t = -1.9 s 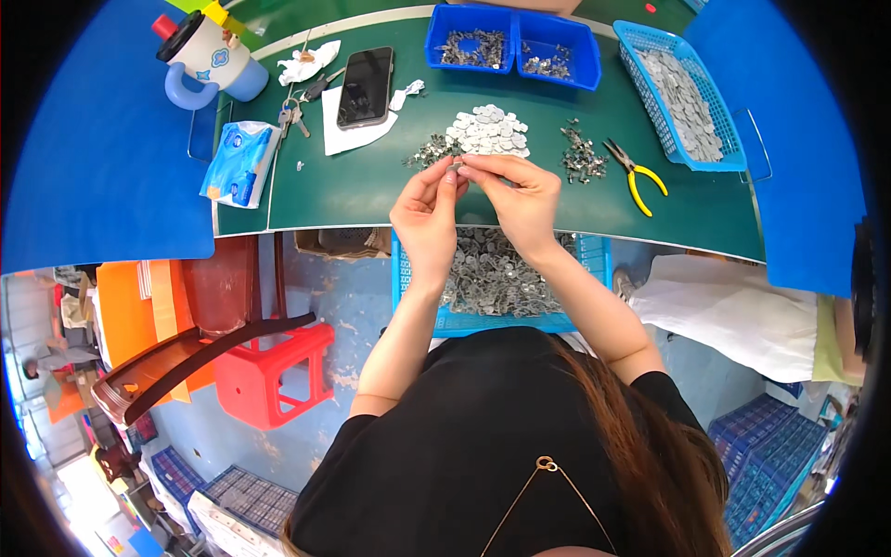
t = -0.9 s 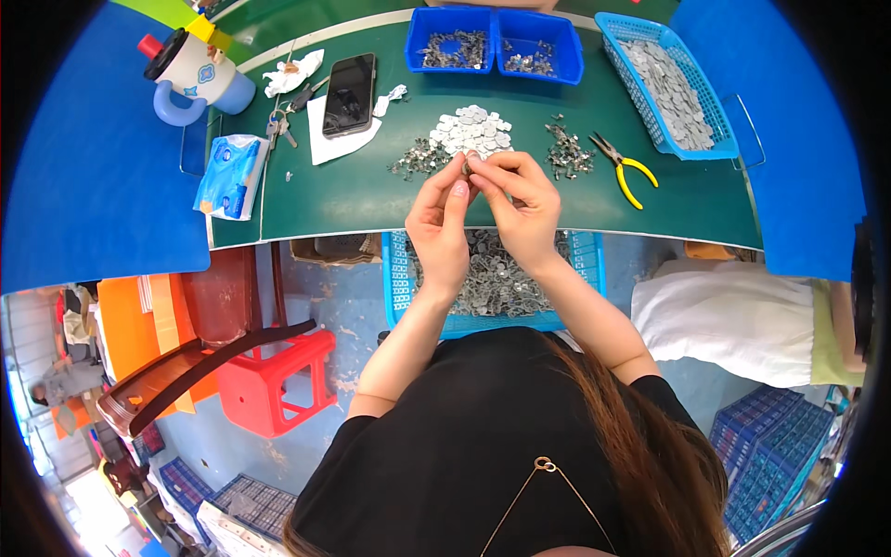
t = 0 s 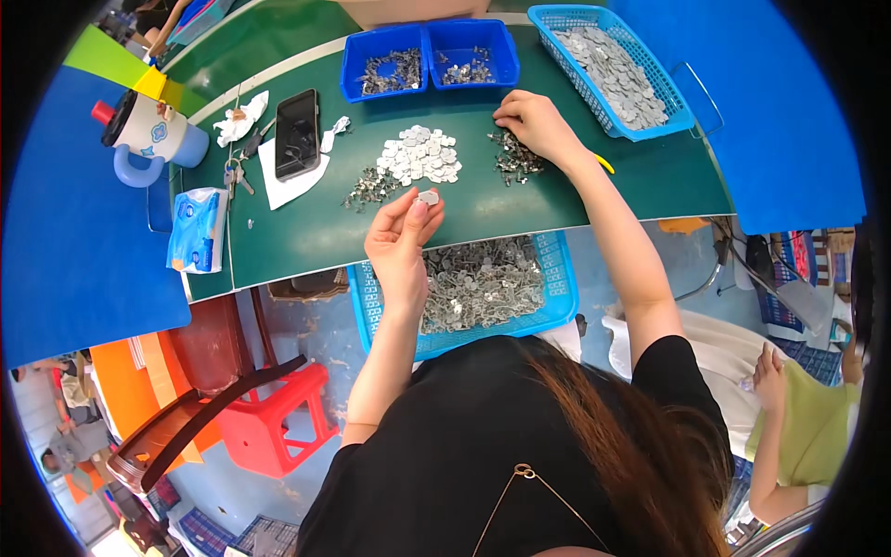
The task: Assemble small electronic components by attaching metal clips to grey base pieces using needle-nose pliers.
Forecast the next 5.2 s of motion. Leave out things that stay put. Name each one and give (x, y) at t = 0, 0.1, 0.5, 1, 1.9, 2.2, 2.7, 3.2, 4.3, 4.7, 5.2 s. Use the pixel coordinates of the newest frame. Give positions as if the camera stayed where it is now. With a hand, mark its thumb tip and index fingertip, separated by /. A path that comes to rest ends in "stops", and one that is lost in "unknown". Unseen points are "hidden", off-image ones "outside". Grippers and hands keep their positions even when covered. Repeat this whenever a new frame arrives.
yellow-handled needle-nose pliers: (596, 160) (596, 160) (596, 160) (596, 160) (596, 160) (596, 160) (547, 196) (518, 215) (522, 221) (525, 227) (531, 229)
flat grey base piece: (429, 198) (428, 196) (455, 193) (458, 194) (459, 193) (461, 200) (451, 204) (452, 212) (461, 221) (463, 226) (465, 234)
small metal clip: (497, 120) (500, 113) (475, 149) (452, 179) (460, 195) (463, 200) (455, 204) hidden hidden hidden hidden
left hand: (418, 204)/(415, 188) (417, 204)/(415, 188) (439, 197)/(440, 184) (446, 197)/(447, 185) (452, 197)/(455, 186) (451, 203)/(452, 192) (444, 215)/(439, 203) (445, 221)/(441, 212) (450, 230)/(450, 222) (451, 234)/(454, 226) (452, 241)/(455, 234)
right hand: (503, 119)/(496, 112) (506, 115)/(499, 107) (492, 153)/(482, 141) (475, 189)/(461, 168) (474, 201)/(464, 190) (523, 182)/(527, 156) (560, 192)/(561, 167) (536, 223)/(517, 191) (543, 230)/(529, 199) (547, 234)/(535, 206) (552, 238)/(535, 208)

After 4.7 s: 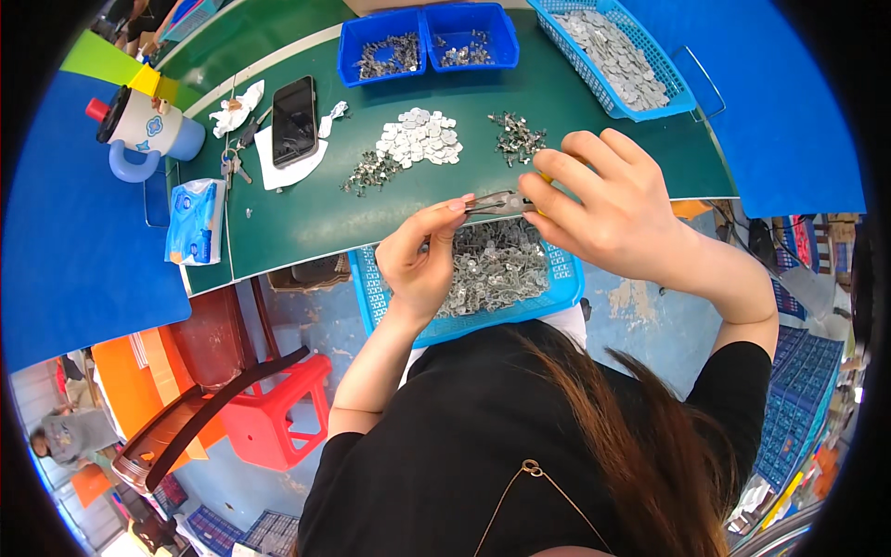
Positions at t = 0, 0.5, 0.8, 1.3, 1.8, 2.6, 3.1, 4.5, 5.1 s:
yellow-handled needle-nose pliers: (532, 202) (538, 203) (538, 218) (541, 222) (547, 221) (530, 216) (534, 218) (570, 153) (577, 133)
flat grey base piece: (466, 206) (469, 214) (460, 218) (461, 220) (460, 227) (453, 219) (453, 219) (459, 241) hidden
left hand: (454, 214)/(458, 206) (455, 222)/(459, 213) (450, 225)/(448, 220) (450, 227)/(450, 224) (458, 236)/(450, 230) (456, 234)/(449, 222) (456, 229)/(452, 219) (455, 248)/(452, 236) (400, 175)/(394, 165)
right hand: (553, 212)/(541, 183) (559, 216)/(541, 185) (558, 225)/(546, 192) (558, 231)/(553, 194) (566, 236)/(556, 202) (560, 227)/(542, 188) (558, 227)/(540, 189) (574, 167)/(575, 146) (568, 141)/(568, 122)

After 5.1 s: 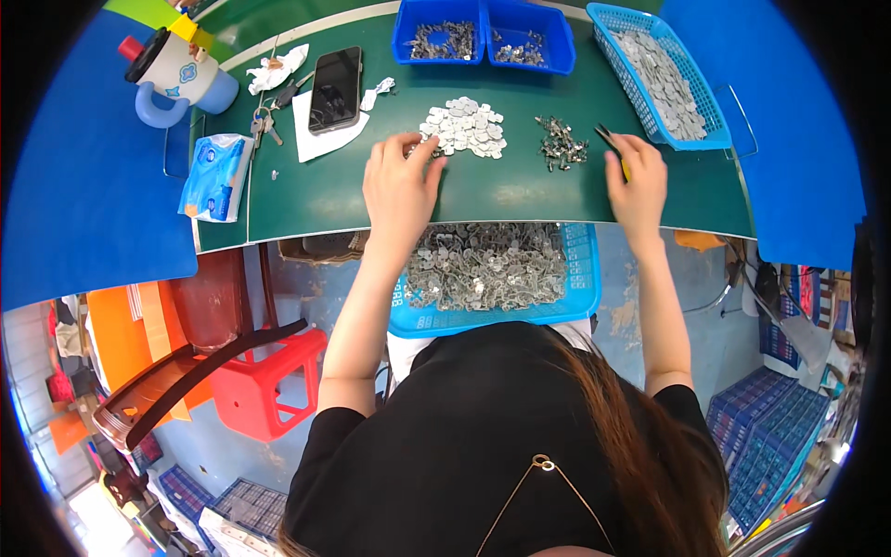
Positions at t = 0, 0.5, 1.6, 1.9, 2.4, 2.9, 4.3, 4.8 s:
flat grey base piece: hidden (482, 143) (418, 170) (431, 164) (442, 155) (465, 178) (490, 164) (502, 160)
small metal clip: hidden (416, 169) (411, 166) (427, 164) (436, 159) hidden hidden hidden
small metal clip: hidden hidden hidden hidden hidden hidden (562, 108) (513, 149)
left hand: (440, 161)/(436, 149) (419, 189)/(418, 173) (412, 178)/(406, 162) (425, 177)/(419, 156) (434, 176)/(426, 154) (459, 186)/(454, 167) (483, 172)/(482, 156) (493, 173)/(491, 153)
right hand: (609, 157)/(612, 138) (491, 151)/(489, 139) (433, 166)/(424, 158) (436, 166)/(433, 160) (440, 164)/(438, 153) (470, 172)/(465, 170) (572, 103)/(562, 100) (524, 155)/(517, 143)

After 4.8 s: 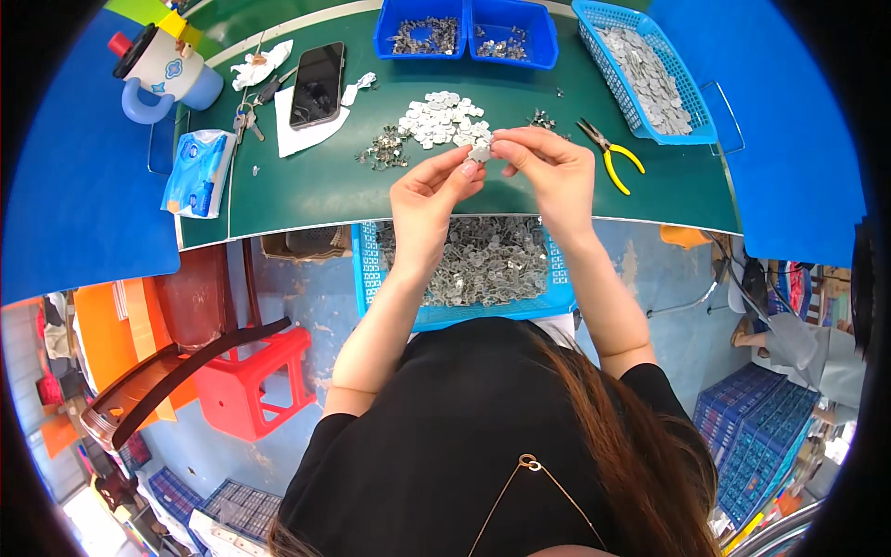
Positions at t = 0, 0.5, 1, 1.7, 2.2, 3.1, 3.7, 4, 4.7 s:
yellow-handled needle-nose pliers: (610, 149) (610, 149) (610, 149) (599, 167) (551, 195) (562, 200) (550, 208) stops
flat grey base piece: (479, 153) (474, 157) (483, 165) (473, 180) (474, 191) stops
small metal clip: (490, 142) (476, 153) (485, 162) (479, 179) hidden hidden hidden hidden hidden
left hand: (470, 166)/(468, 147) (473, 168)/(468, 149) (475, 172)/(476, 162) (461, 194)/(459, 183) (464, 203)/(465, 193) (465, 213)/(463, 195) (461, 215)/(461, 197) (462, 215)/(466, 201) (464, 214)/(470, 200)
right hand: (502, 148)/(495, 137) (491, 159)/(486, 149) (494, 170)/(488, 156) (599, 170)/(612, 150) (565, 204)/(552, 169) (574, 215)/(562, 170) (563, 218)/(555, 183) stops

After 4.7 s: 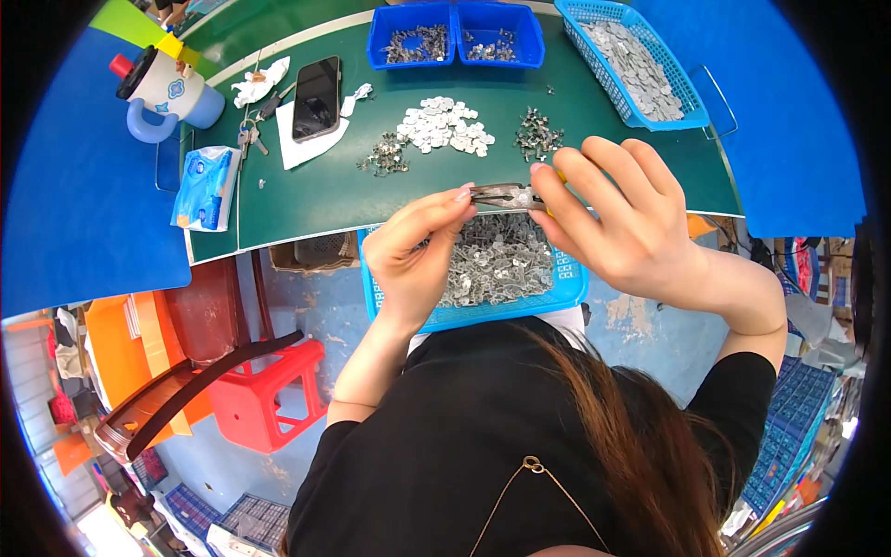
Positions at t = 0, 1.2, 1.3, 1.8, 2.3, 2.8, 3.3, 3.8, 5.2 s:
yellow-handled needle-nose pliers: (546, 198) (552, 221) (554, 221) (598, 146) (603, 126) stops
flat grey base piece: (472, 194) (468, 219) (469, 222) (462, 235) hidden hidden hidden hidden hidden
flat grey base piece: hidden hidden hidden hidden hidden hidden (471, 176) (370, 232) (494, 186)
small metal clip: hidden hidden hidden hidden hidden hidden hidden (407, 171) (496, 182)
left hand: (463, 210)/(467, 195) (464, 234)/(452, 216) (466, 236)/(456, 219) (457, 250)/(453, 235) (465, 268)/(464, 259) (467, 172)/(465, 157) (471, 185)/(471, 164) (387, 230)/(371, 198) (483, 186)/(489, 182)
right hand: (558, 204)/(549, 173) (564, 226)/(561, 189) (566, 228)/(559, 192) (592, 161)/(598, 144) (602, 132)/(614, 120) (611, 133)/(614, 125) (580, 143)/(575, 137) (416, 176)/(416, 162) (509, 194)/(505, 176)

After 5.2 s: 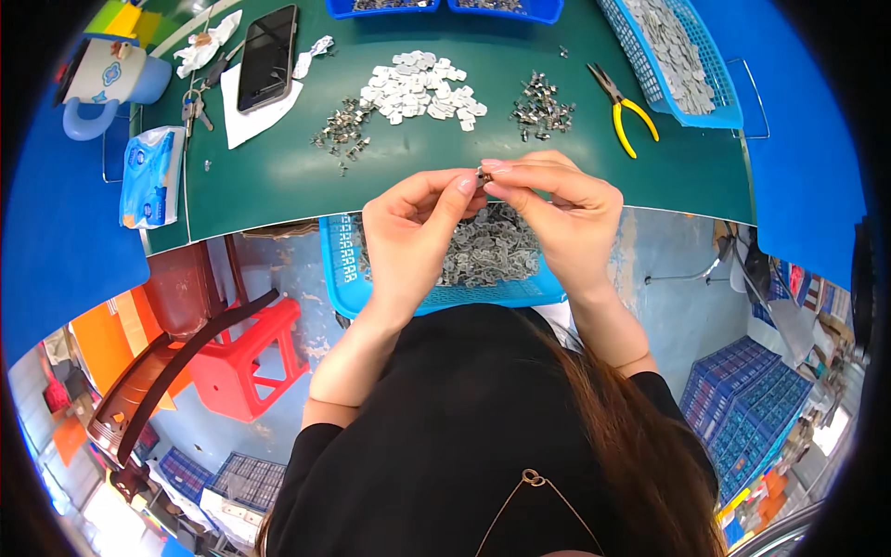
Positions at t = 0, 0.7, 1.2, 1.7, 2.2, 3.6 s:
yellow-handled needle-nose pliers: (620, 104) (620, 104) (620, 104) (620, 104) (620, 104) (605, 174)
flat grey base piece: (480, 180) (495, 174) (488, 181) (486, 180) (511, 178) (491, 189)
small metal clip: (483, 174) (477, 177) (474, 178) (471, 180) (502, 185) hidden
small metal clip: hidden hidden hidden (574, 97) (528, 176) (497, 187)
left hand: (465, 180)/(474, 171) (493, 190)/(494, 163) (472, 185)/(471, 164) (471, 188)/(467, 164) (503, 200)/(493, 171) (480, 208)/(474, 191)
right hand: (499, 191)/(496, 170) (513, 181)/(504, 163) (552, 155)/(553, 123) (584, 109)/(582, 97) (546, 193)/(541, 183) (604, 179)/(609, 138)

